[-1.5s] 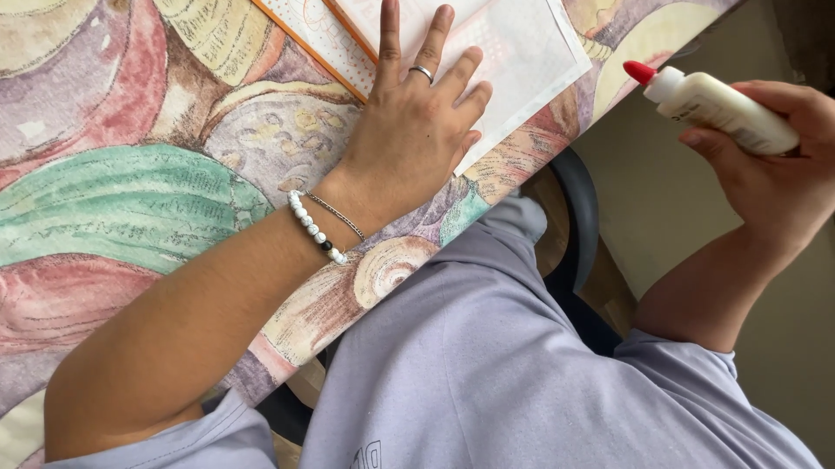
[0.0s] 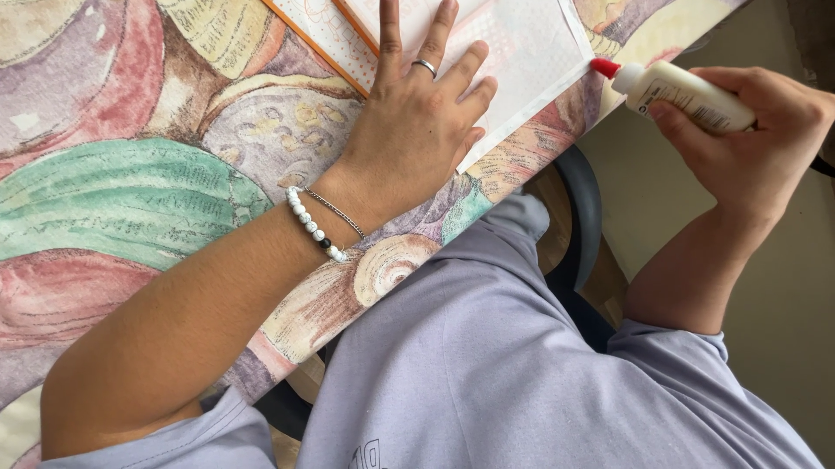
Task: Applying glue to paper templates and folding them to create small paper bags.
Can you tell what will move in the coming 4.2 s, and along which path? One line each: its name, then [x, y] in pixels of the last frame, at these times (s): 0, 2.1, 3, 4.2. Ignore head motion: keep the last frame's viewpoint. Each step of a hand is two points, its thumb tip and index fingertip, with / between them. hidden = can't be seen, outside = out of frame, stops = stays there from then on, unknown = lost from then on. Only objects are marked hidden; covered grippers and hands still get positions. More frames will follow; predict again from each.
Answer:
white glue bottle with red nozzle: [681, 96] hidden outside outside
orange and white Waffle Haus paper template: [489, 52] [511, 81] [492, 141] [557, 77]
left hand: [483, 129]/[488, 83] [457, 147]/[495, 135] [476, 98]/[482, 137] [556, 27]/outside
right hand: [654, 96]/[693, 80] [571, 62]/outside [550, 57]/[545, 61] [613, 36]/outside

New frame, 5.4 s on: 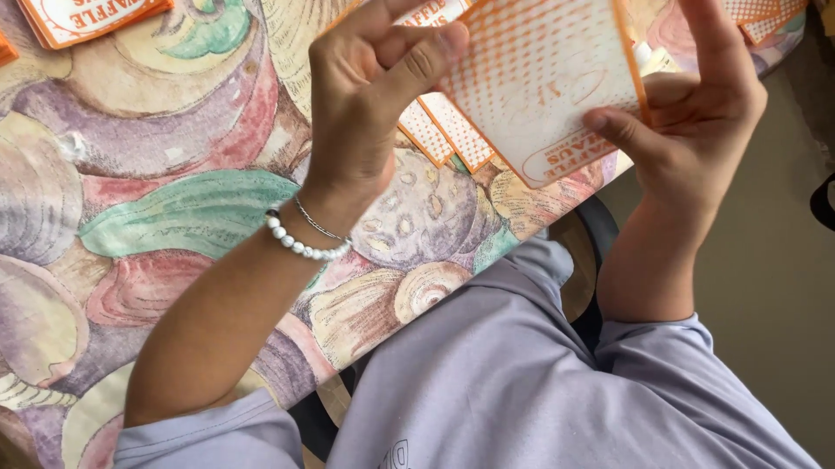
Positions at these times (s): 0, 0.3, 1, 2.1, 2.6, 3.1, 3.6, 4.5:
orange and white Waffle Haus paper template: [548, 85] [536, 119] [567, 94] [469, 132] [527, 146] [611, 19] outside [734, 9]
left hand: [460, 41]/outside [494, 68]/[479, 75] [474, 57]/[468, 63] [443, 229]/[450, 156] [493, 287]/[509, 217] [484, 284]/[507, 231] [467, 244]/[484, 203] [443, 179]/[459, 148]
right hand: [589, 118]/outside [575, 144]/[646, 11] [636, 73]/outside [544, 84]/[523, 83] [554, 210]/[618, 152] [670, 97]/[677, 55] outside unknown

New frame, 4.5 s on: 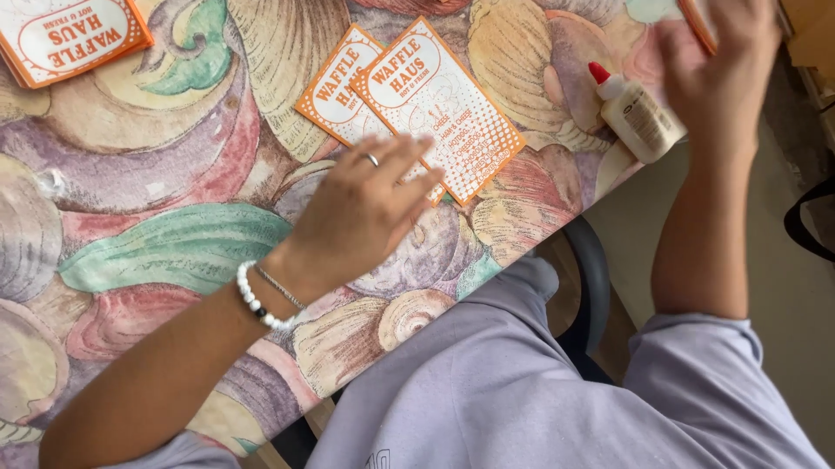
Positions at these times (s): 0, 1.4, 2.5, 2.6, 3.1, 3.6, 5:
white glue bottle with red nozzle: [638, 117] [638, 117] [633, 169] [577, 200] [523, 208] [526, 223] [545, 205]
orange and white Waffle Haus paper template: [438, 111] [438, 136] stops
left hand: [427, 205]/[443, 176] [432, 203]/[453, 143] [448, 218]/[473, 160] stops

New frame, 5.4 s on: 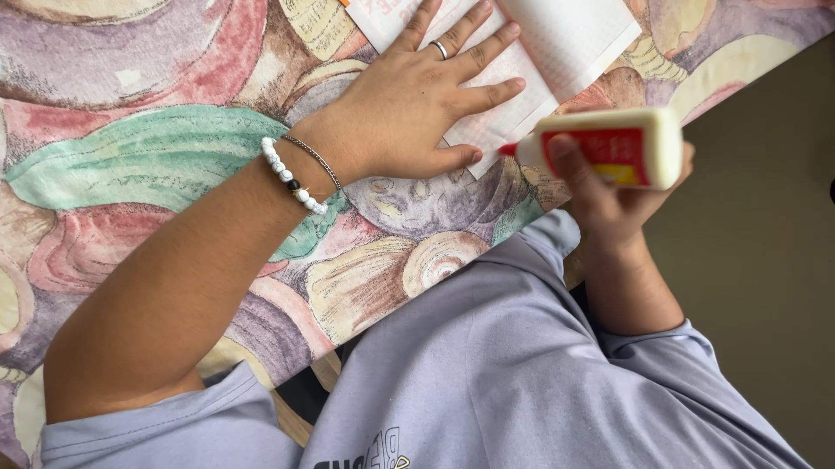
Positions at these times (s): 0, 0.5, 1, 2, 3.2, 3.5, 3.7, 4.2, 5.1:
white glue bottle with red nozzle: [600, 149] [652, 117] [676, 100] [818, 78] [722, 116] [677, 120] [666, 120] [646, 143] [629, 157]
orange and white Waffle Haus paper template: [502, 50] [502, 50] [502, 50] [609, 18] [576, 14] stops
orange and white Waffle Haus paper template: hidden hidden hidden [405, 21] [390, 30] stops
left hand: [479, 159]/[521, 84] [476, 157]/[522, 83] [476, 156]/[522, 83] [589, 57]/[629, 48] [680, 148]/[666, 88] [710, 141]/[717, 123] [707, 144]/[713, 123] [710, 137]/[705, 130] [529, 146]/[529, 100]
right hand: [560, 136]/[601, 121] [615, 102]/[708, 110] [641, 86]/[714, 102] outside/[795, 59] [766, 102]/[708, 95] [713, 102]/[661, 95] [698, 99]/[653, 94] [648, 113]/[647, 153] [585, 150]/[615, 149]

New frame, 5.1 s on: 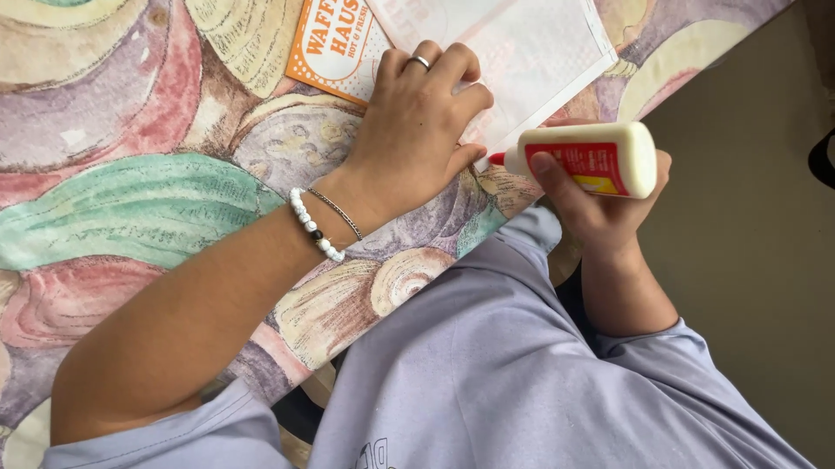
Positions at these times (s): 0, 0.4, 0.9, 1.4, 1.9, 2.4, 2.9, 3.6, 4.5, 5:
white glue bottle with red nozzle: [582, 159] [560, 179] [560, 171] [618, 125] [681, 85] [734, 55] [720, 63] [744, 18] outside outside
orange and white Waffle Haus paper template: [496, 36] [496, 36] [496, 36] [496, 36] [496, 36] [496, 36] [496, 36] [517, 48] [542, 65] [516, 198]
left hand: [487, 155]/[479, 110] [485, 156]/[478, 112] [485, 153]/[477, 110] [481, 150]/[477, 111] [482, 153]/[479, 110] [484, 155]/[481, 109] [485, 157]/[480, 107] [493, 151]/[480, 126] [491, 146]/[471, 152] [464, 53]/[475, 130]
right hand: [537, 156]/[568, 152] [529, 163]/[570, 152] [541, 160]/[606, 156] [600, 113]/[660, 109] [664, 72]/[714, 67] [723, 40]/[786, 29] [708, 50]/[721, 52] outside unknown

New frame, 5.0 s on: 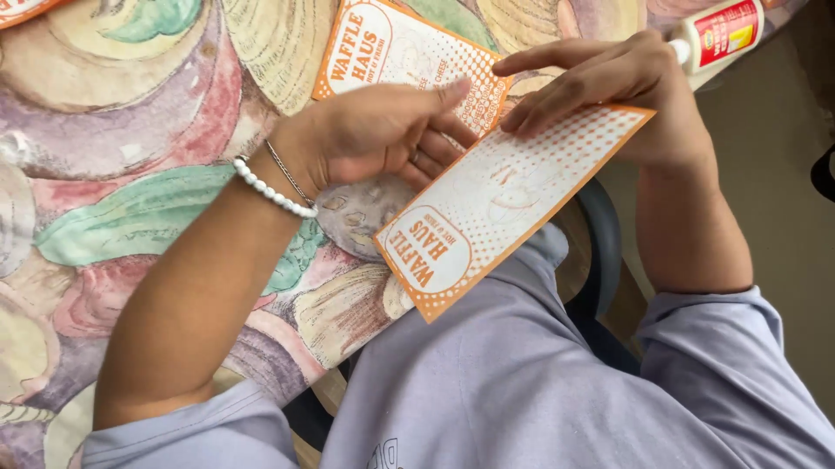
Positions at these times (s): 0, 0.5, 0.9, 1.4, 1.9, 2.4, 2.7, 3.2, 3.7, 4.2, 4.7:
orange and white Waffle Haus paper template: [511, 202] [549, 98] [540, 66] [529, 90] [510, 92] [529, 60] [508, 99] [524, 81] [528, 83] [530, 125] [508, 127]
left hand: [467, 80]/[478, 146] [489, 86]/[498, 80] [486, 73]/[487, 42] [507, 50]/[517, 26] [512, 71]/[516, 41] outside [477, 38]/outside [460, 26]/[456, 22] [455, 29]/[449, 25] [472, 171]/[474, 106] [466, 205]/[457, 128]

